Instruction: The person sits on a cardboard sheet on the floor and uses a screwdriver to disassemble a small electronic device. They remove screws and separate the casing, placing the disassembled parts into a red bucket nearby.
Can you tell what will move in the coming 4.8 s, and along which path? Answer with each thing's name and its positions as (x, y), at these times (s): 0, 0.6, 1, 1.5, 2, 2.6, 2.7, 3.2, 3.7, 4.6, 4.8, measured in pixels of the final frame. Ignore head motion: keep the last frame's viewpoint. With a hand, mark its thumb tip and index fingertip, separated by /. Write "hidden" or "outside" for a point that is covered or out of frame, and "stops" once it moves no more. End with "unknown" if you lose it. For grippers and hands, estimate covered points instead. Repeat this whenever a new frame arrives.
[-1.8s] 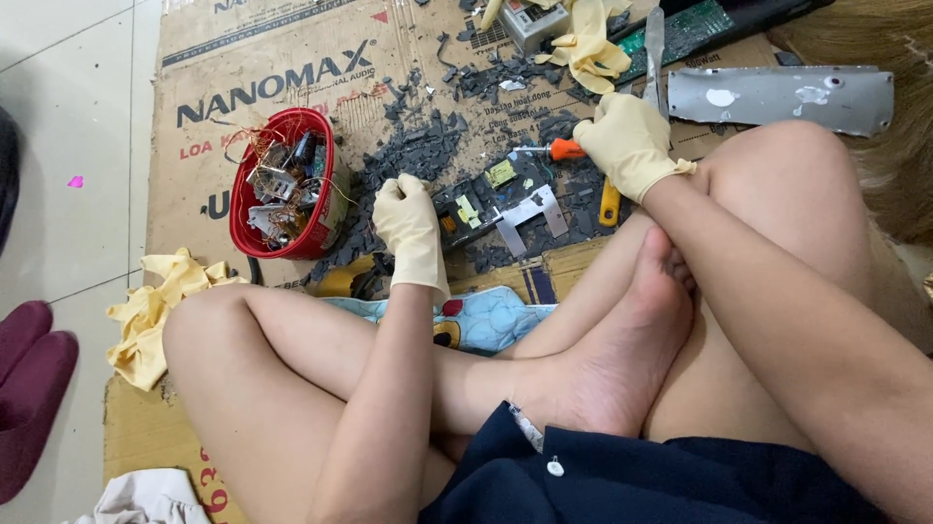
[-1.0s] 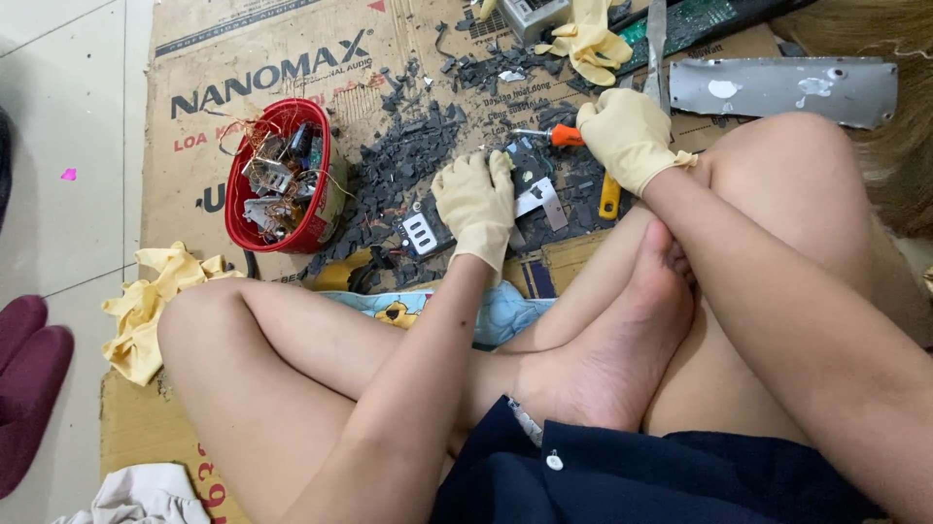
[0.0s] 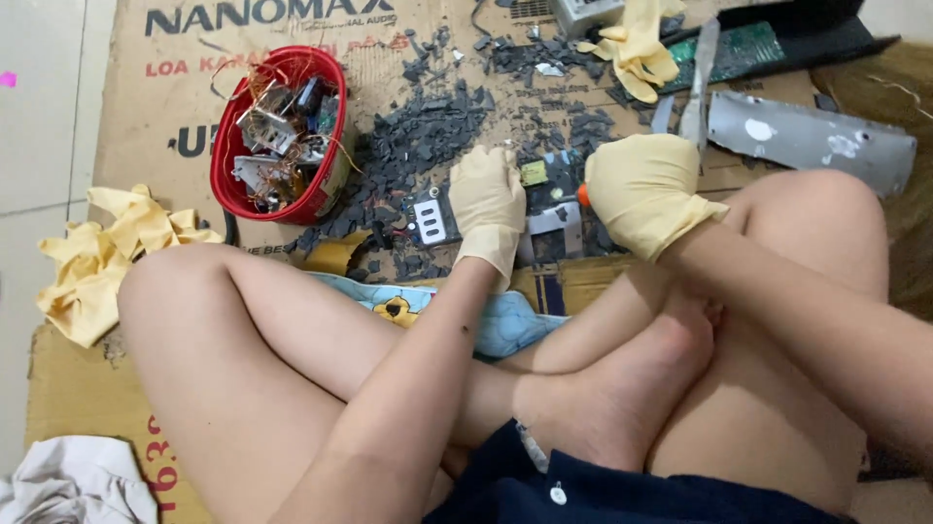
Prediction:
orange-handled screwdriver: (585, 194) (581, 197) (592, 201) (583, 203) (555, 182) (567, 196) (570, 199) (572, 213) (556, 184) (575, 210) (574, 200)
black opened electronic device with cable stub: (493, 202) (492, 200) (493, 202) (487, 202) (477, 194) stops
left hand: (515, 163)/(504, 173) (509, 155)/(502, 167) (512, 156)/(504, 172) (481, 146)/(472, 161) (472, 145)/(459, 162) (471, 144)/(460, 163) (472, 146)/(462, 164) (476, 149)/(463, 168) (464, 144)/(458, 165) (472, 149)/(465, 171) (471, 150)/(463, 170)
right hand: (596, 167)/(618, 180) (590, 163)/(613, 195) (617, 210)/(625, 175) (585, 196)/(615, 212) (542, 166)/(599, 173) (555, 201)/(610, 213) (559, 205)/(612, 218) (561, 222)/(591, 225) (550, 186)/(608, 175) (566, 218)/(595, 216) (567, 204)/(597, 204)

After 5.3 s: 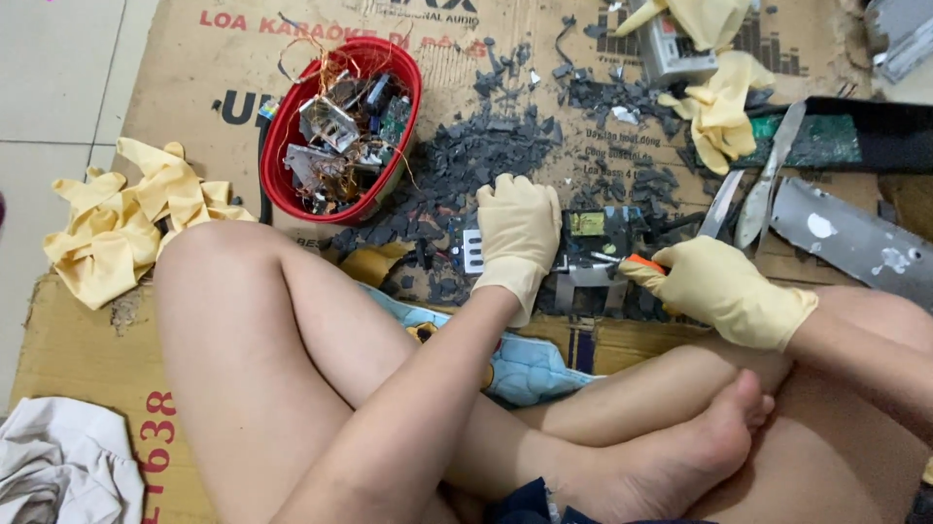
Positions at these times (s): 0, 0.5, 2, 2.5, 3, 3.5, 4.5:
orange-handled screwdriver: (637, 263) (659, 262) (627, 271) (635, 275) (634, 266) (641, 268) (636, 261)
left hand: (553, 191)/(537, 204) (557, 194)/(546, 207) (604, 253)/(562, 236) (566, 239)/(563, 236) (565, 204)/(547, 218) (571, 210)/(569, 212) (569, 207)/(565, 211)
right hand: (629, 274)/(654, 275) (653, 271)/(695, 282) (619, 277)/(643, 271) (630, 285)/(652, 276) (629, 269)/(660, 278) (634, 265)/(660, 286) (630, 259)/(661, 296)

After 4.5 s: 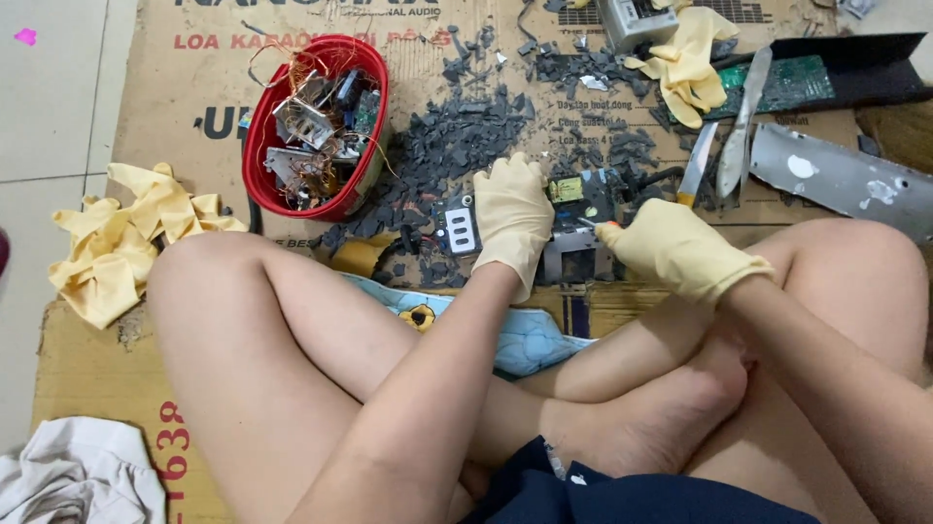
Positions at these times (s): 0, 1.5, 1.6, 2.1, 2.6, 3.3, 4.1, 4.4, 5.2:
orange-handled screwdriver: (609, 227) (623, 212) (621, 217) (613, 210) (625, 229) (636, 213) (625, 205) (622, 203) (621, 222)
left hand: (540, 182)/(536, 186) (541, 180)/(543, 182) (543, 178)/(543, 180) (549, 177)/(549, 178) (552, 179)/(553, 180) (545, 175)/(547, 178) (546, 175)/(545, 177) (548, 177)/(549, 173) (548, 186)/(541, 174)
right hand: (603, 225)/(639, 259) (614, 212)/(659, 232) (615, 214)/(660, 232) (601, 215)/(637, 230) (609, 228)/(640, 257) (624, 206)/(643, 244) (613, 196)/(654, 237) (609, 197)/(633, 248) (613, 217)/(626, 254)

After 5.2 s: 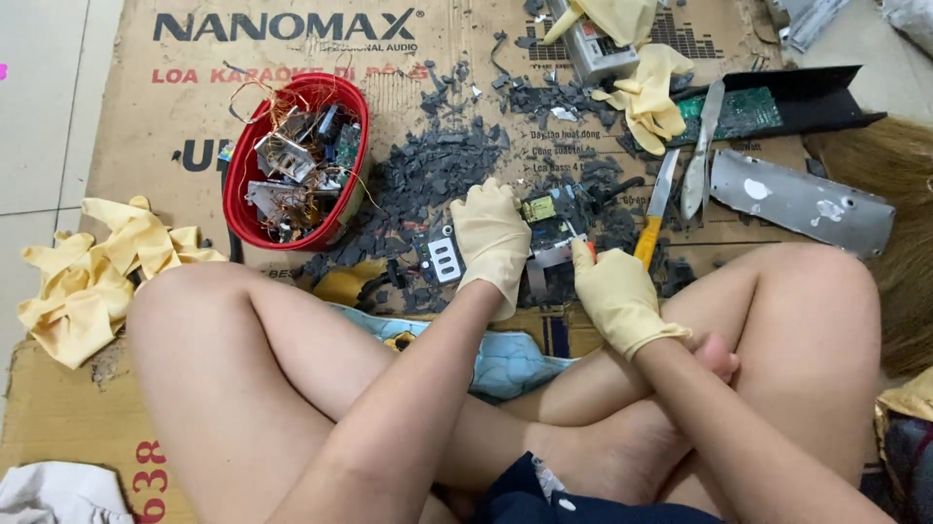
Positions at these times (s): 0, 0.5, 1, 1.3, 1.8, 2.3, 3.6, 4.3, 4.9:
left hand: (517, 216)/(510, 205) (523, 207)/(522, 200) (567, 220)/(556, 199) (568, 220)/(558, 202) (569, 216)/(552, 197) (559, 196)/(557, 204) (558, 209)/(550, 210) (522, 129)/(537, 141) (510, 220)/(489, 206)

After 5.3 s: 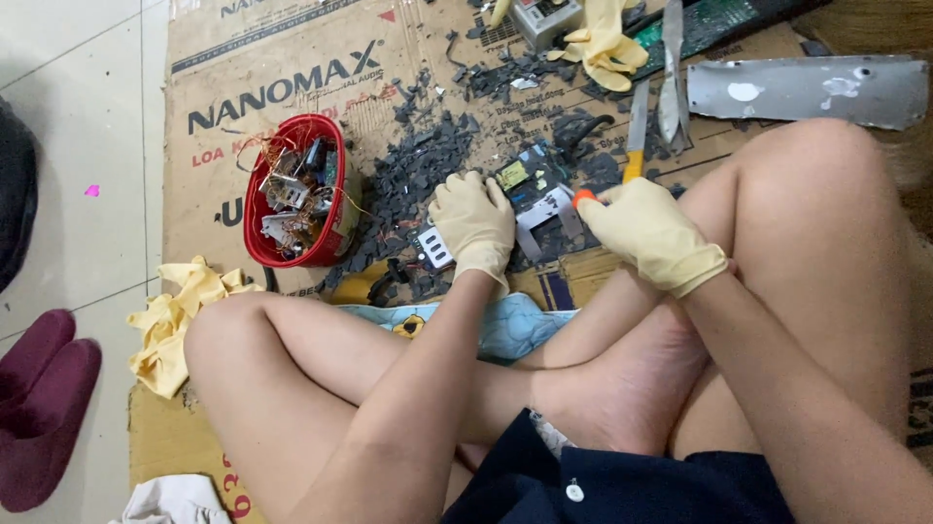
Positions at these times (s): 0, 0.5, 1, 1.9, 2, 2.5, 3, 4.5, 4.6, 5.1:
orange-handled screwdriver: (585, 199) (571, 193) (567, 198) (548, 196) (548, 197) (545, 201) (555, 169) (614, 163) (618, 164) (555, 240)
black opened electronic device with cable stub: (488, 211) (481, 209) (481, 208) (477, 213) (480, 212) (485, 210) (496, 197) (452, 148) (447, 124) (415, 98)
left hand: (493, 183)/(483, 193) (492, 185)/(480, 190) (494, 185)/(483, 189) (524, 171)/(539, 142) (528, 171)/(545, 147) (544, 174)/(538, 171) (514, 238)/(476, 197) (439, 174)/(433, 173) (432, 146)/(425, 136) (414, 160)/(385, 142)
right hand: (580, 206)/(591, 211) (565, 199)/(589, 199) (567, 193)/(581, 212) (545, 196)/(547, 218) (544, 197)/(549, 217) (540, 202)/(548, 219) (558, 178)/(549, 196) (616, 171)/(624, 183) (616, 175)/(625, 182) (570, 242)/(556, 234)

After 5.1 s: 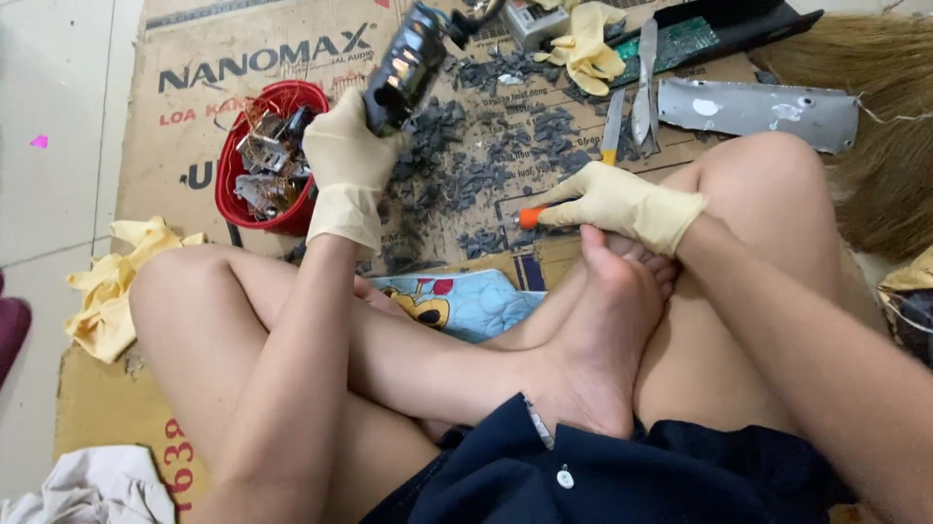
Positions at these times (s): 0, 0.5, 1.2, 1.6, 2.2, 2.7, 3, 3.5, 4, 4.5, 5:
orange-handled screwdriver: (531, 218) (517, 231) (502, 208) (511, 195) (503, 252) (594, 200) (563, 210) (541, 218) (524, 228) (523, 227) (503, 196)
black opened electronic device with cable stub: (404, 70) (389, 100) (417, 134) stops
left hand: (396, 136)/(370, 113) (396, 163)/(355, 140) (402, 182)/(373, 160) (401, 183)/(374, 160) (402, 182)/(374, 159) (391, 182)/(367, 156) (391, 185)/(369, 159) (398, 183)/(376, 161) stops
right hand: (545, 220)/(531, 214) (527, 233)/(519, 218) (509, 214)/(505, 204) (522, 202)/(515, 192) (513, 251)/(498, 243) (614, 195)/(592, 192) (574, 204)/(561, 197) (551, 216)/(539, 209) (527, 227)/(516, 216) (529, 225)/(519, 215) (516, 194)/(505, 187)

